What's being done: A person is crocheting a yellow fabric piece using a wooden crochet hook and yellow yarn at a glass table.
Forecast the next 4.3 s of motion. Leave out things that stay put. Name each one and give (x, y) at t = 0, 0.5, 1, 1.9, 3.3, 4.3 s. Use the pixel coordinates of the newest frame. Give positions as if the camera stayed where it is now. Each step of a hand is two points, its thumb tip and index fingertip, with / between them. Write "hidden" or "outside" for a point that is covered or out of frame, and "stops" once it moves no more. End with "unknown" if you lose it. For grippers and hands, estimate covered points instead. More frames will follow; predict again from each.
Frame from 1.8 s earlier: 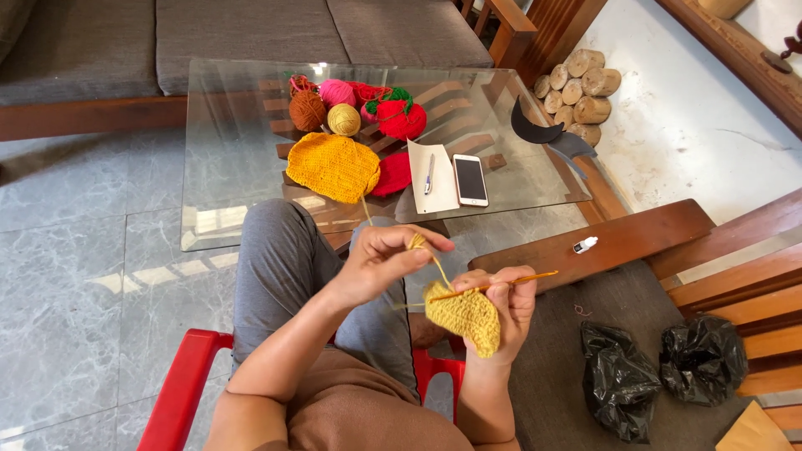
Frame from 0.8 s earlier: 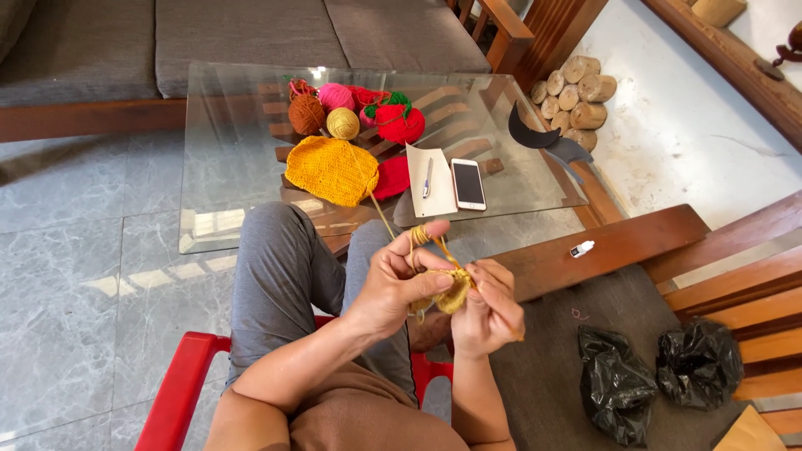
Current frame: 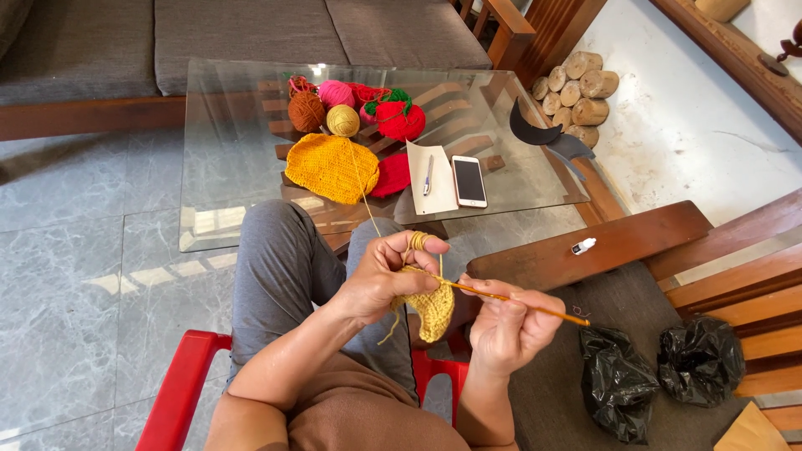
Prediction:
orange crochet hook: (511, 299) (495, 282) (494, 295) (465, 277) (497, 304) (473, 245)
small yellow crochet piece: (430, 304) (456, 307) (462, 331) (444, 284) (403, 294) (445, 270)
left hand: (437, 286)/(444, 252) (443, 286)/(444, 266) (422, 242)/(414, 247) (445, 272)/(433, 216) (422, 278)/(440, 243) (438, 254)/(436, 248)
right hand: (517, 301)/(522, 297) (503, 282)/(497, 280) (501, 292)/(497, 293) (466, 282)/(472, 282) (499, 305)/(501, 303) (476, 259)/(492, 243)

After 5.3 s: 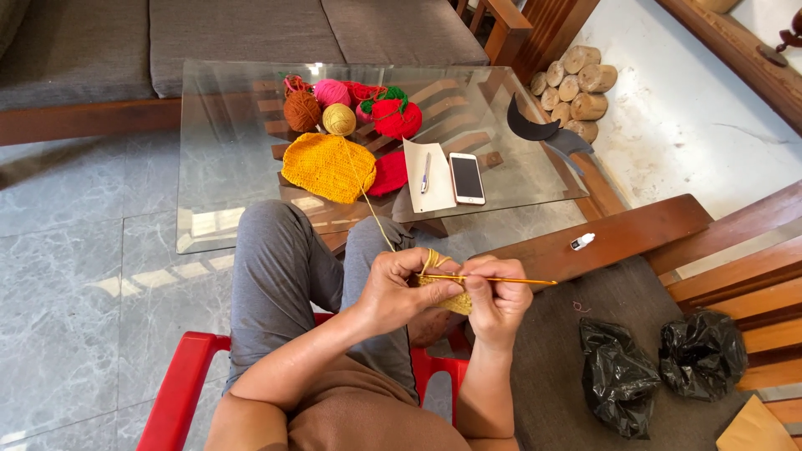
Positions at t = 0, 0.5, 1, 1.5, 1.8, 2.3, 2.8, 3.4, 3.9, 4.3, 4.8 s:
orange crochet hook: (489, 279) (502, 283) (504, 290) (515, 297) (492, 304) (510, 278) (514, 286) (470, 305) (493, 309) (513, 295) (496, 282)
small yellow crochet piece: (449, 296) (459, 305) (457, 306) (458, 301) (449, 277) (453, 292) (447, 296) (442, 275) (447, 283) (449, 286) (453, 288)
left hand: (459, 289)/(455, 271) (435, 294)/(422, 257) (420, 267)/(403, 293) (453, 298)/(462, 249) (460, 292)/(455, 240) (446, 284)/(448, 257) (443, 285)/(445, 264) (453, 281)/(445, 244) (442, 266)/(438, 245) (436, 265)/(434, 263) (442, 273)/(431, 208)
right hand: (474, 275)/(477, 276) (498, 280)/(496, 284) (497, 287)/(494, 289) (502, 291)/(500, 291) (475, 289)/(485, 279) (524, 280)/(508, 276) (519, 285)/(507, 286) (449, 294)/(463, 289) (480, 308)/(480, 292) (508, 284)/(496, 288) (487, 272)/(482, 272)

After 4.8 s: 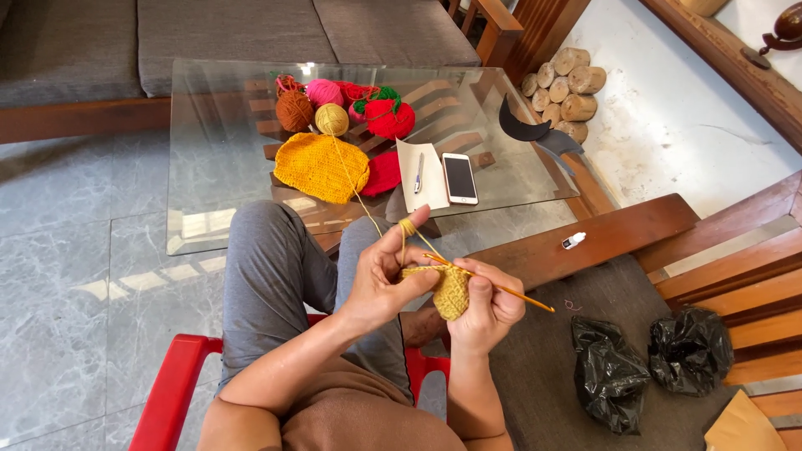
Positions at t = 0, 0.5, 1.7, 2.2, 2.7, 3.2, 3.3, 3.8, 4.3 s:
orange crochet hook: (491, 283) (476, 291) (489, 279) (506, 288) (497, 289) (469, 294) (480, 298) (504, 312) (485, 314)
small yellow crochet piece: (449, 289) (429, 292) (449, 298) (466, 317) (453, 310) (435, 300) (435, 302) (422, 296) (429, 295)
left hand: (437, 275)/(426, 210) (444, 288)/(435, 223) (439, 285)/(439, 261) (401, 260)/(418, 270) (428, 307)/(435, 206) (447, 293)/(415, 200) (440, 293)/(414, 207) (427, 284)/(418, 203) (443, 286)/(426, 209)
right hand: (482, 273)/(477, 273) (464, 286)/(462, 279) (496, 275)/(482, 275) (516, 287)/(501, 289) (500, 289)/(487, 285) (456, 295)/(459, 286) (466, 294)/(461, 282) (494, 308)/(489, 300) (483, 319)/(484, 307)

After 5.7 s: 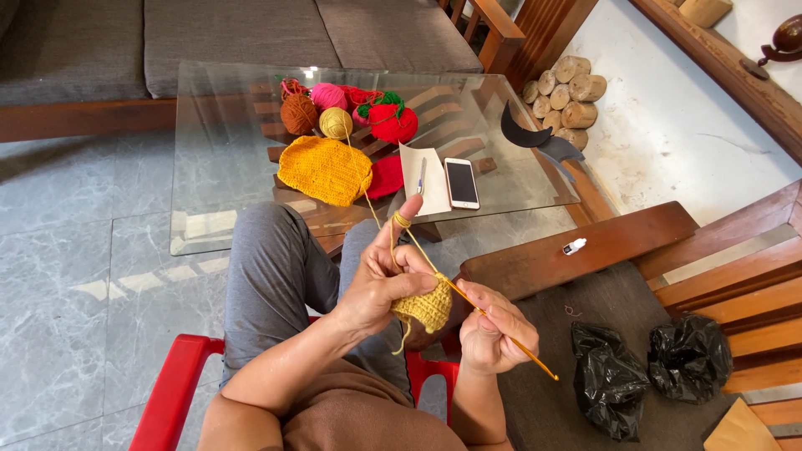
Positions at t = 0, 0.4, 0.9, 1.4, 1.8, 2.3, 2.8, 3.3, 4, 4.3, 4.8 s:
orange crochet hook: (499, 326) (476, 324) (478, 338) (511, 326) (505, 315) (505, 298) (496, 281) (487, 270) (490, 277) (495, 286) (487, 273)
small yellow crochet piece: (425, 304) (423, 306) (414, 308) (430, 308) (425, 325) (423, 317) (434, 316) (437, 293) (425, 321) (420, 324) (428, 283)
left hand: (436, 281)/(419, 202) (433, 279)/(423, 204) (420, 284)/(431, 218) (445, 304)/(450, 232) (429, 315)/(453, 248) (436, 312)/(452, 249) (437, 294)/(444, 265) (441, 292)/(442, 240) (431, 315)/(454, 245) (423, 317)/(457, 250) (445, 292)/(437, 215)
right hand: (488, 318)/(497, 315) (474, 324)/(475, 316) (473, 332)/(475, 328) (500, 317)/(506, 314) (498, 320)/(490, 311) (502, 297)/(496, 293) (498, 278)/(489, 274) (493, 268)/(485, 265) (495, 277)/(488, 273) (495, 288)/(490, 281) (493, 272)/(484, 269)

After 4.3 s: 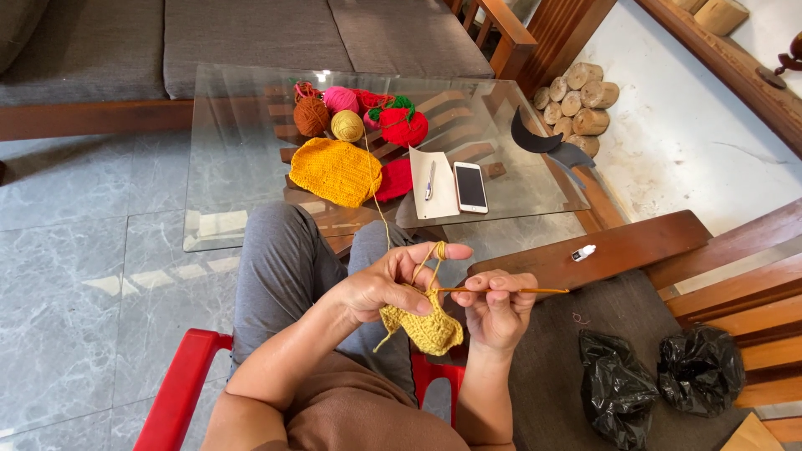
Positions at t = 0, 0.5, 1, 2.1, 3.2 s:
orange crochet hook: (501, 291) (493, 277) (500, 292) (513, 306) (508, 296)
small yellow crochet piece: (426, 326) (435, 286) (451, 291) (446, 300) (443, 299)
left hand: (429, 319)/(464, 254) (451, 295)/(445, 219) (447, 290)/(426, 206) (436, 291)/(434, 223) (437, 286)/(433, 222)
right hand: (502, 292)/(497, 285) (500, 276)/(491, 273) (489, 281)/(484, 275) (502, 295)/(493, 294) (505, 297)/(495, 293)

